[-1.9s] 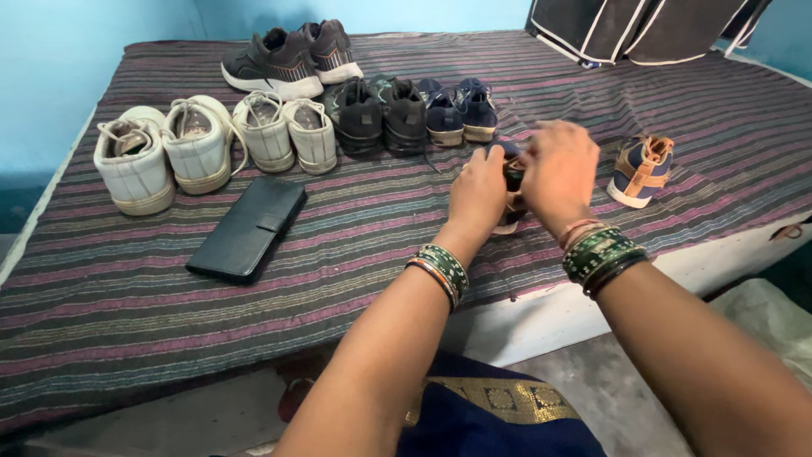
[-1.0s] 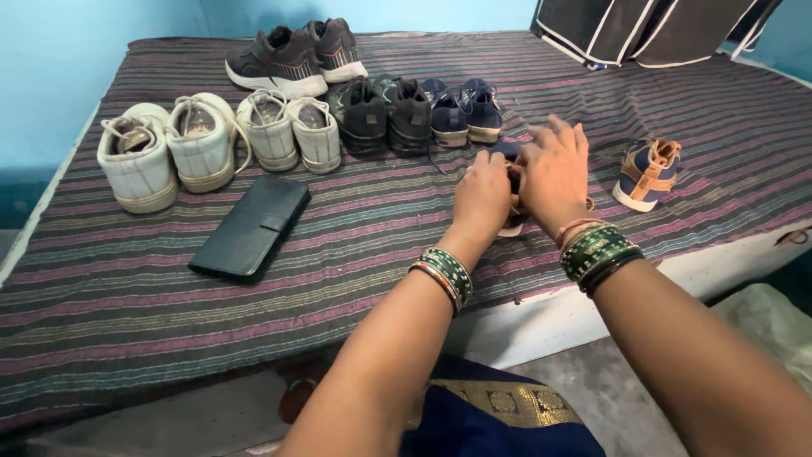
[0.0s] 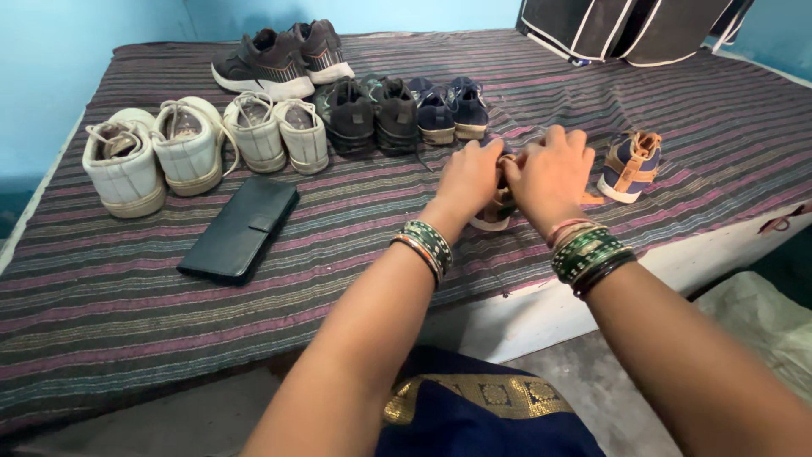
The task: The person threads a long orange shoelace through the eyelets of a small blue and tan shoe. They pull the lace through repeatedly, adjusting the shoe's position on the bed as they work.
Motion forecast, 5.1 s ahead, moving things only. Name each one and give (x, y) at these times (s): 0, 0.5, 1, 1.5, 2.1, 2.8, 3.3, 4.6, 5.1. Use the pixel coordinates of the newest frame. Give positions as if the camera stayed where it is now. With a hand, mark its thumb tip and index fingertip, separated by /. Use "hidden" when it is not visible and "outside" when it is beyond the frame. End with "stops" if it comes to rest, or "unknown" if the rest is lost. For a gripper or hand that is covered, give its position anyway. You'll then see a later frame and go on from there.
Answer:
small blue and tan shoe: (497, 196) (488, 191) (497, 202) (486, 190) (494, 193) (508, 195) (501, 194) (508, 190) (515, 187)
long orange shoelace: (589, 198) (472, 155) (579, 199) (474, 143) (498, 157) (518, 165) (500, 161) (508, 161) (548, 177)
left hand: (497, 161)/(497, 152) (442, 154)/(449, 156) (511, 159)/(509, 159) (427, 116)/(426, 116) (481, 150)/(486, 145) (504, 161)/(497, 154) (483, 160)/(482, 156) (491, 162)/(489, 158) (491, 165)/(489, 159)
right hand: (504, 163)/(522, 166) (522, 173)/(532, 158) (511, 186)/(526, 165) (522, 178)/(531, 164) (525, 177)/(539, 158) (532, 173)/(544, 162) (513, 166)/(512, 160) (516, 164)/(519, 164) (580, 136)/(594, 116)

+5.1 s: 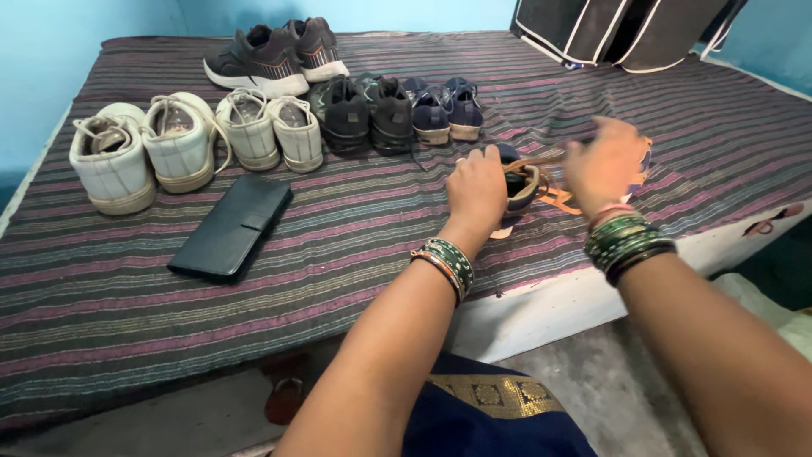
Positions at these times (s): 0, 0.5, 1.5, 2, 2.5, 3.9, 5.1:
small blue and tan shoe: (515, 190) (513, 191) (506, 193) (511, 193) (496, 194) (493, 195) (492, 187)
long orange shoelace: (548, 180) (519, 166) (512, 170) (597, 208) (487, 158) (490, 146) (496, 148)
left hand: (491, 168)/(490, 161) (495, 173)/(490, 161) (480, 162)/(479, 164) (505, 176)/(510, 164) (470, 137)/(470, 150) (452, 118)/(459, 116) (485, 141)/(484, 127)
right hand: (581, 140)/(596, 121) (535, 153)/(544, 146) (529, 144)/(539, 142) (520, 159)/(532, 161) (526, 180)/(526, 166) (526, 180)/(535, 163) (520, 173)/(529, 160)

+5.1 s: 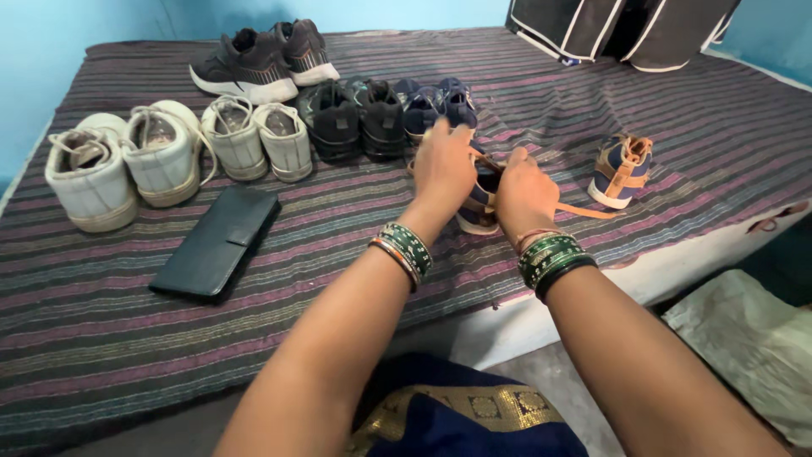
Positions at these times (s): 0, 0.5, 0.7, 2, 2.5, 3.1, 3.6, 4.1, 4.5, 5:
long orange shoelace: (483, 156) (419, 164) (420, 168) (497, 153) (485, 171) (484, 165) (518, 184) (565, 207) (551, 201) (570, 207)
left hand: (471, 149)/(470, 135) (496, 159)/(499, 158) (478, 121)/(486, 116) (462, 167)/(462, 166) (464, 170)/(463, 168) (466, 169)/(466, 169) (467, 171)/(466, 170) (467, 171)/(467, 170) (450, 171)/(451, 170) (495, 171)/(496, 168)
right hand: (509, 180)/(519, 166) (509, 170)/(519, 167) (516, 160)/(529, 166) (529, 132)/(530, 133) (493, 153)/(497, 142) (495, 156)/(502, 156) (538, 138)/(556, 119) (499, 167)/(504, 154) (601, 150)/(610, 141) (503, 182)/(512, 167)

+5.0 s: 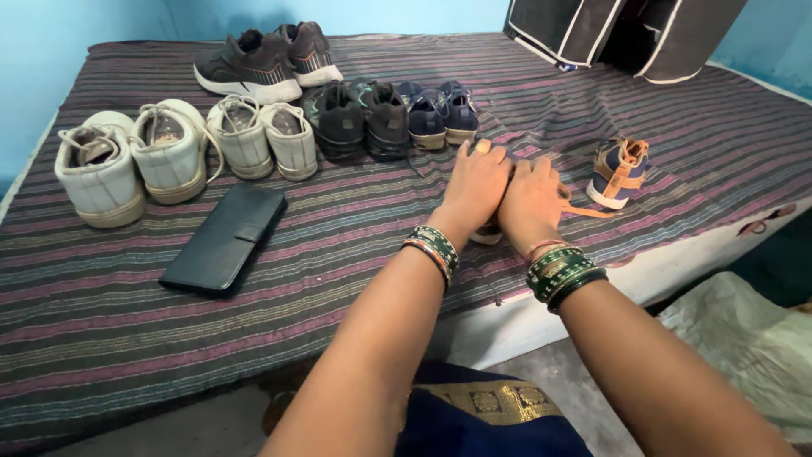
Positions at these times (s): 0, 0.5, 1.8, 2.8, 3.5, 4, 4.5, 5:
small blue and tan shoe: (495, 208) (482, 204) (486, 220) (486, 204) (490, 207) (495, 202) (504, 190) (495, 204)
long orange shoelace: (577, 209) (473, 163) (418, 172) (489, 154) (407, 186) (397, 184) (534, 146) (507, 222)
left hand: (504, 173)/(505, 170) (455, 124)/(447, 128) (510, 162)/(510, 163) (473, 126)/(473, 121) (499, 171)/(482, 163) (474, 172)/(472, 174) stops
right hand: (511, 184)/(520, 170) (505, 204)/(528, 178) (508, 198)/(523, 176) (503, 205)/(528, 178) (494, 203)/(498, 173) (487, 183)/(489, 165) (599, 111)/(589, 116) (485, 168)/(483, 150)

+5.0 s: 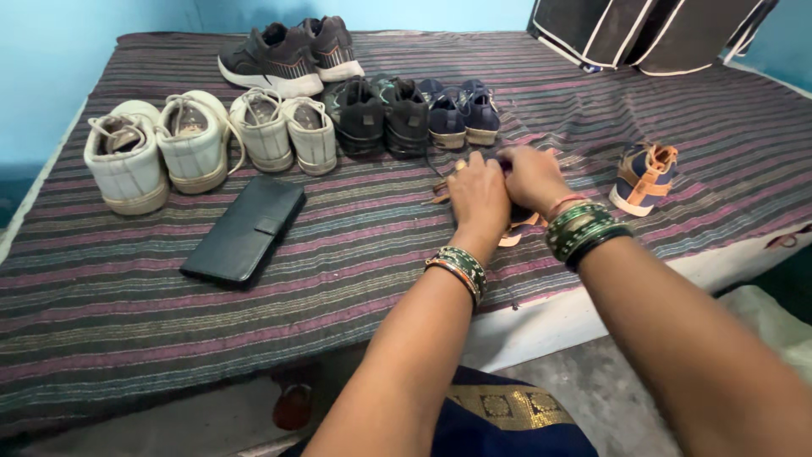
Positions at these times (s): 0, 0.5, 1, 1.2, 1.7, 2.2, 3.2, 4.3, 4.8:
small blue and tan shoe: (515, 203) (519, 192) (513, 206) (510, 199) (520, 192) (509, 203) (520, 194) stops
long orange shoelace: (527, 221) (565, 191) (582, 198) (586, 199) (552, 193) (584, 198) (599, 202) (588, 176) (587, 123)
left hand: (493, 174)/(491, 175) (491, 181)/(490, 176) (494, 176)/(492, 173) (493, 174)/(491, 173) (493, 175)/(492, 172) (491, 174)/(489, 171) (510, 182)/(510, 167) (501, 178)/(504, 174) (502, 178)/(504, 173)
right hand: (506, 165)/(504, 147) (664, 103)/(657, 104) (500, 174)/(498, 165) (507, 170)/(510, 170) (573, 143)/(575, 136) (501, 170)/(506, 165) (517, 190)/(542, 175) (736, 52)/(702, 54) (565, 44)/(559, 7)

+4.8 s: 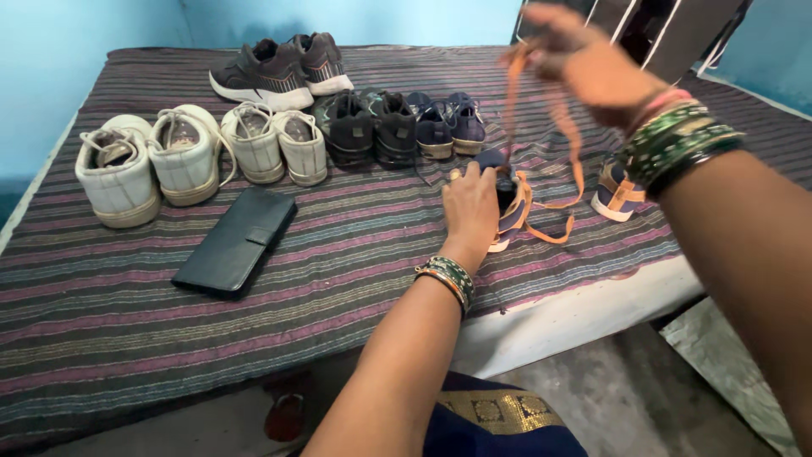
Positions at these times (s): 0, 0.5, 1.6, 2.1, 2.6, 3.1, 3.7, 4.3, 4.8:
long orange shoelace: (562, 133) (539, 215) (603, 182) (591, 191) (631, 199) (574, 185) (583, 174) (634, 207) (623, 195)
left hand: (486, 187)/(488, 182) (493, 178)/(487, 175) (483, 183)/(483, 178) (482, 183)/(483, 181) (484, 184)/(484, 180) (483, 182)/(484, 180) (481, 182)/(484, 180) (482, 185)/(482, 181) (497, 179)/(489, 140)
right hand: (539, 61)/(532, 28) (527, 177)/(516, 163) (520, 176)/(517, 170) (681, 173)/(685, 165) (536, 176)/(538, 176) (612, 164)/(615, 150) (622, 167)/(627, 169) (534, 180)/(535, 179) (553, 157)/(554, 153)

